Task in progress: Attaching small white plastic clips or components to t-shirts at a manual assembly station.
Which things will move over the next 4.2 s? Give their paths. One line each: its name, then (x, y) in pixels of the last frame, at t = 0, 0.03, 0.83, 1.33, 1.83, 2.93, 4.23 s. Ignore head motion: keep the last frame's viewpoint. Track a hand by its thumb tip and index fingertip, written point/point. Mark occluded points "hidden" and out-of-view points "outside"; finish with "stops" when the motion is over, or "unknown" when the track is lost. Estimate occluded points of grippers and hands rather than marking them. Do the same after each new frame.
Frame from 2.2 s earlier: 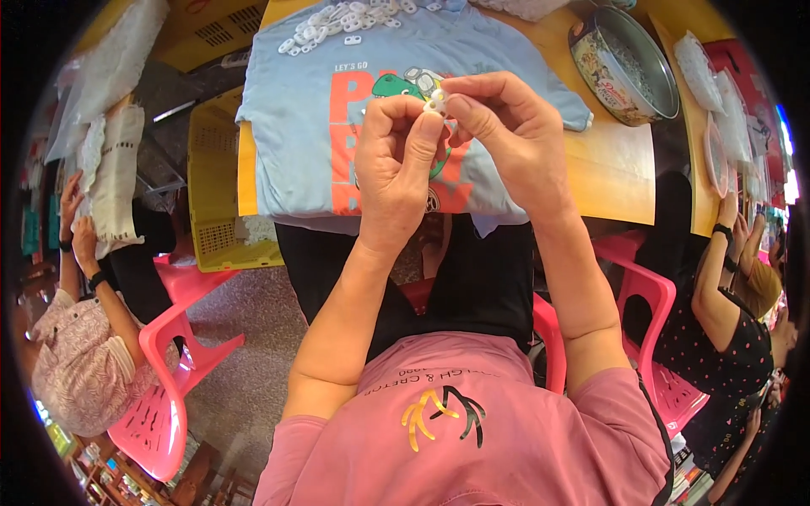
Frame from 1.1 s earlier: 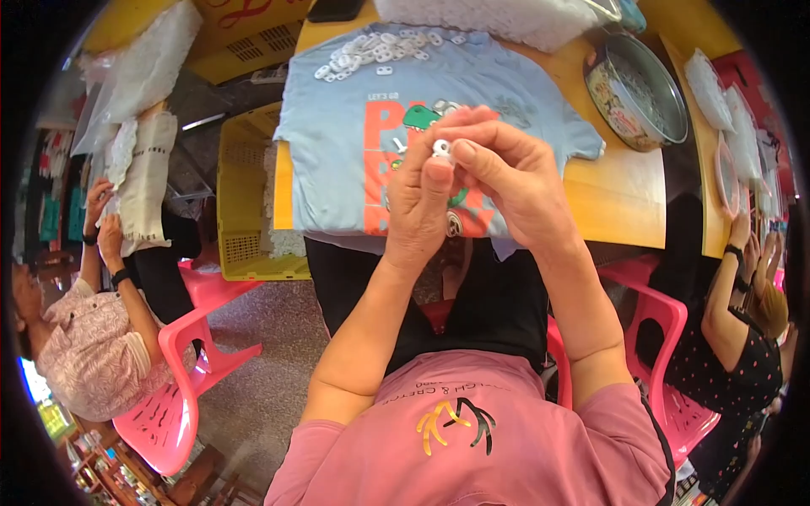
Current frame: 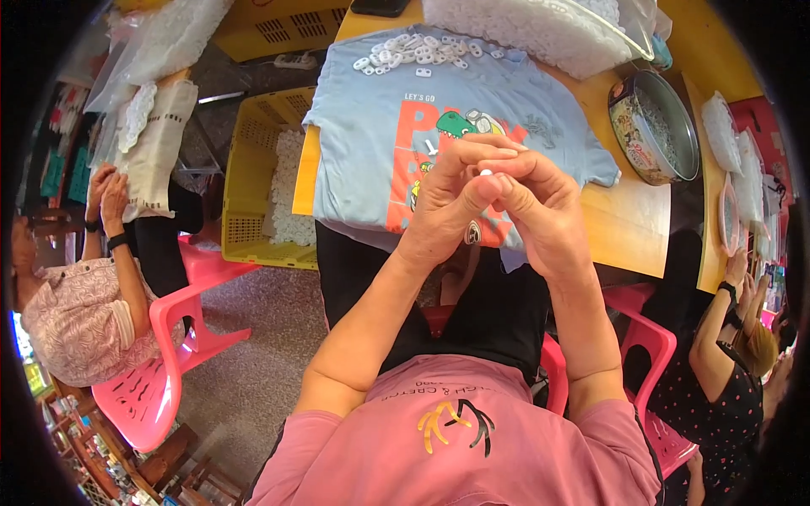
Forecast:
white plastic clip half: (423, 72) (423, 72) (420, 72) (445, 76) (484, 131) (526, 192) (511, 169)
left hand: (490, 185)/(505, 158) (488, 181)/(504, 153) (450, 131)/(463, 104) (447, 136)/(463, 114) (475, 143)/(477, 137) (518, 200)/(519, 189) (504, 174)/(502, 166)
right hand: (502, 181)/(490, 169) (499, 177)/(487, 165) (423, 58)/(426, 51) (455, 73)/(460, 76) (497, 145)/(499, 134) (535, 202)/(531, 198) (525, 154)/(527, 148)

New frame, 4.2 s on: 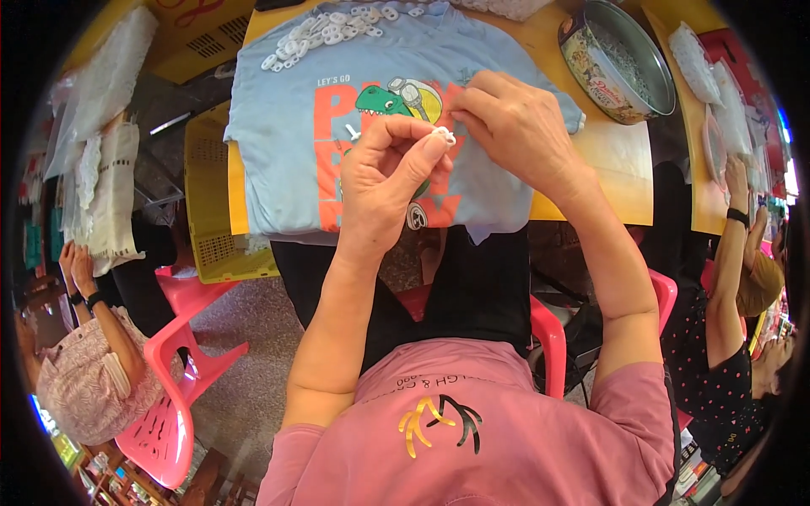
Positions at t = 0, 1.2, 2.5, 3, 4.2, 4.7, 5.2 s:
white plastic clip half: (443, 135) (431, 122) (434, 123) (432, 122) (445, 131) (445, 132) (448, 136)
left hand: (438, 142)/(435, 133) (423, 124)/(425, 118) (430, 127)/(427, 123) (433, 129)/(430, 125) (446, 137)/(443, 139) (445, 141)/(447, 150) (446, 144)/(446, 153)
right hand: (467, 113)/(468, 106) (458, 111)/(455, 101) (455, 118)/(444, 113) (453, 122)/(447, 120) (467, 128)/(473, 125) (470, 135)/(472, 137) (460, 137)/(471, 136)

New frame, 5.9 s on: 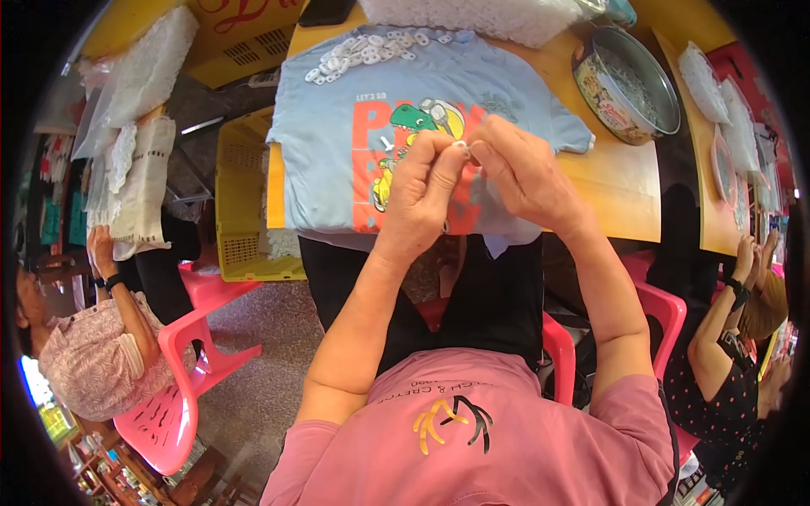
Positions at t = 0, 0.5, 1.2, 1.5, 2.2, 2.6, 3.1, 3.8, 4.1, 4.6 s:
white plastic clip half: (459, 145) (461, 147) (463, 148) (459, 146) (459, 145) (457, 146) (440, 137) (442, 138) (451, 143) (452, 142)
white plastic clip half: (408, 56) (408, 56) (408, 56) (408, 56) (408, 56) (375, 65) (441, 102) (464, 137) (473, 126) (470, 130)
left hand: (458, 152)/(463, 159) (458, 151)/(462, 163) (464, 156)/(466, 161) (453, 150)/(455, 159) (454, 148)/(457, 154) (453, 150)/(457, 156) (433, 143)/(445, 143) (434, 144)/(448, 145) (444, 147)/(455, 148) (447, 147)/(460, 147)
right hand: (483, 149)/(484, 148) (482, 150)/(486, 148) (482, 150)/(485, 150) (441, 76)/(437, 72) (400, 49)/(403, 44) (386, 65)/(387, 58) (452, 108)/(445, 94) (469, 152)/(470, 137) (490, 127)/(476, 114) (489, 132)/(473, 118)

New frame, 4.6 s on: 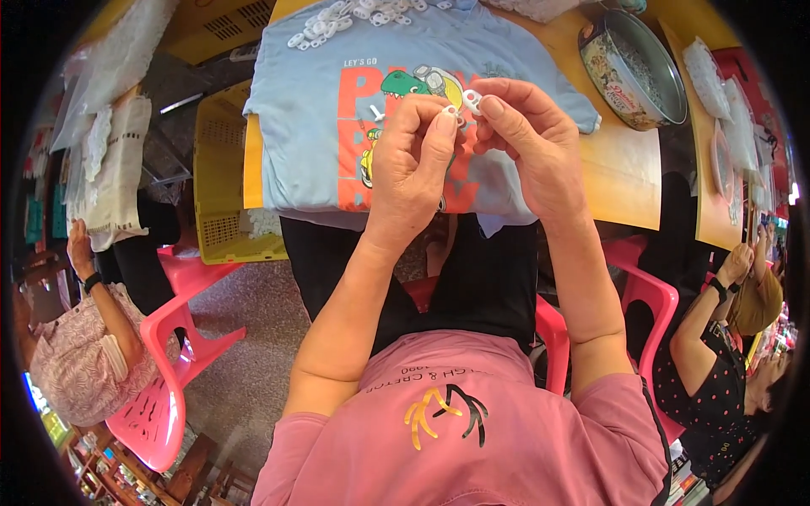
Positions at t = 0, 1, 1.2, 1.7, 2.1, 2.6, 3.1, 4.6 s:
white plastic clip half: (451, 113) (442, 110) (436, 106) (450, 117) (443, 138) (436, 125) hidden hidden
white plastic clip half: (472, 100) (450, 103) (442, 98) (455, 103) (438, 125) (425, 116) hidden hidden
left hand: (446, 117)/(460, 118) (442, 115)/(450, 123) (440, 115)/(448, 120) (446, 120)/(449, 99) (448, 143)/(464, 93) (446, 131)/(461, 88) (401, 91)/(414, 57) (393, 102)/(396, 86)
right hand: (493, 102)/(475, 87) (463, 112)/(452, 91) (459, 108)/(445, 88) (473, 103)/(448, 93) (467, 124)/(441, 118) (460, 117)/(440, 109) (246, 31)/(245, 32) (368, 31)/(377, 38)

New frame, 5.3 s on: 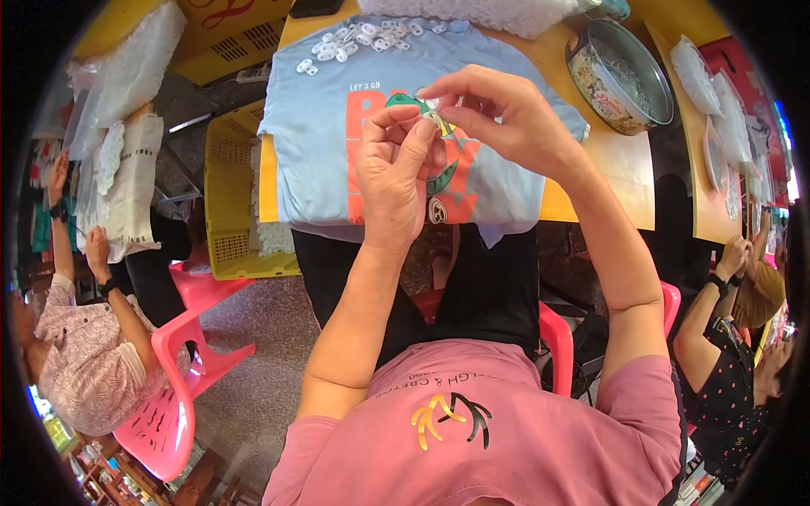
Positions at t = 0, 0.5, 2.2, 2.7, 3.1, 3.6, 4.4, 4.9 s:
white plastic clip half: (430, 116) (442, 117) (445, 134) (447, 134) (447, 133) (469, 137) stops
left hand: (421, 122)/(417, 113) (431, 126)/(436, 116) (437, 142)/(437, 131) (439, 141)/(439, 130) (441, 140)/(441, 131) (463, 143)/(466, 131) stops
right hand: (449, 113)/(437, 101) (454, 119)/(453, 114) (531, 134)/(530, 123) (519, 117)/(515, 107) (522, 124)/(521, 113) (492, 118)/(486, 110) (482, 121)/(479, 97) (480, 123)/(476, 99)

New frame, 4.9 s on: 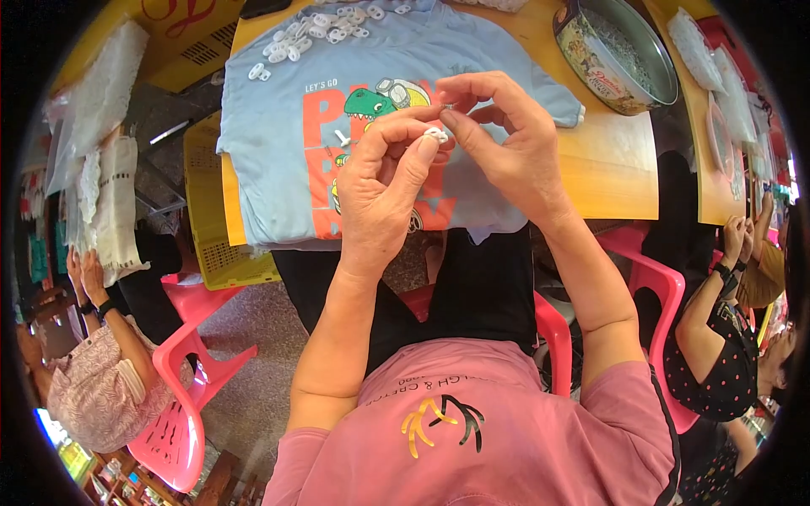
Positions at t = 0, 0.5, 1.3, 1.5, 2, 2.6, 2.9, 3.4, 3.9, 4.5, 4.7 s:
white plastic clip half: (435, 134) (436, 134) (422, 126) (426, 128) (422, 128) (416, 125) (423, 127) (434, 130) (426, 130) stops
small metal wire spring: (445, 108) (442, 112) (436, 120) (438, 129) (435, 131) (435, 128) (434, 127) (447, 136) (443, 134) stops
left hand: (428, 142)/(433, 128) (430, 144)/(433, 129) (417, 134)/(420, 127) (425, 136)/(426, 130) (424, 135)/(421, 132) (416, 134)/(415, 137) (423, 135)/(423, 135) (435, 140)/(437, 147) (425, 141)/(434, 139) (425, 133)/(429, 140) (426, 136)/(429, 144)
right hand: (452, 114)/(446, 88) (446, 112)/(444, 79) (452, 112)/(438, 115) (448, 117)/(437, 118) (444, 123)/(446, 119) (434, 126)/(433, 119) (455, 113)/(450, 108) (456, 126)/(463, 122) (444, 132)/(448, 129) (452, 127)/(453, 115) (453, 130)/(455, 123)

